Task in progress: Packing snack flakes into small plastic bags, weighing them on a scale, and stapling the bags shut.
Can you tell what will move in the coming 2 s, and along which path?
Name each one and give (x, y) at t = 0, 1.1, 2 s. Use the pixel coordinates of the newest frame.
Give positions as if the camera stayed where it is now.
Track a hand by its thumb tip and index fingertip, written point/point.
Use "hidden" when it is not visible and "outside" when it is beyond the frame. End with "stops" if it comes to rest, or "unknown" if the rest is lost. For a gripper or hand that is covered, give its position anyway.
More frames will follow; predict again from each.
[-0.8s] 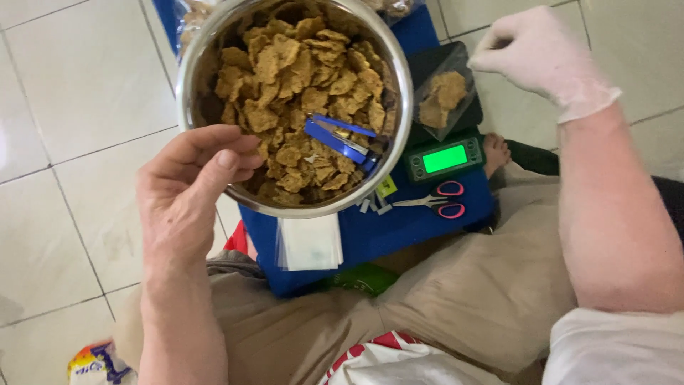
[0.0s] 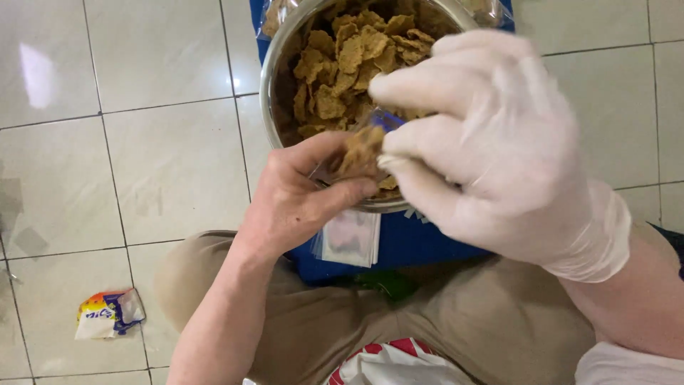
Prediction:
small clear plastic bag of flakes: (358, 153) (292, 118) (332, 143)
left hand: (375, 199)/(372, 138) (302, 155)/(290, 118) (326, 163)/(324, 129)
right hand: (397, 150)/(399, 143) (356, 169)/(361, 171) (398, 66)/(378, 60)

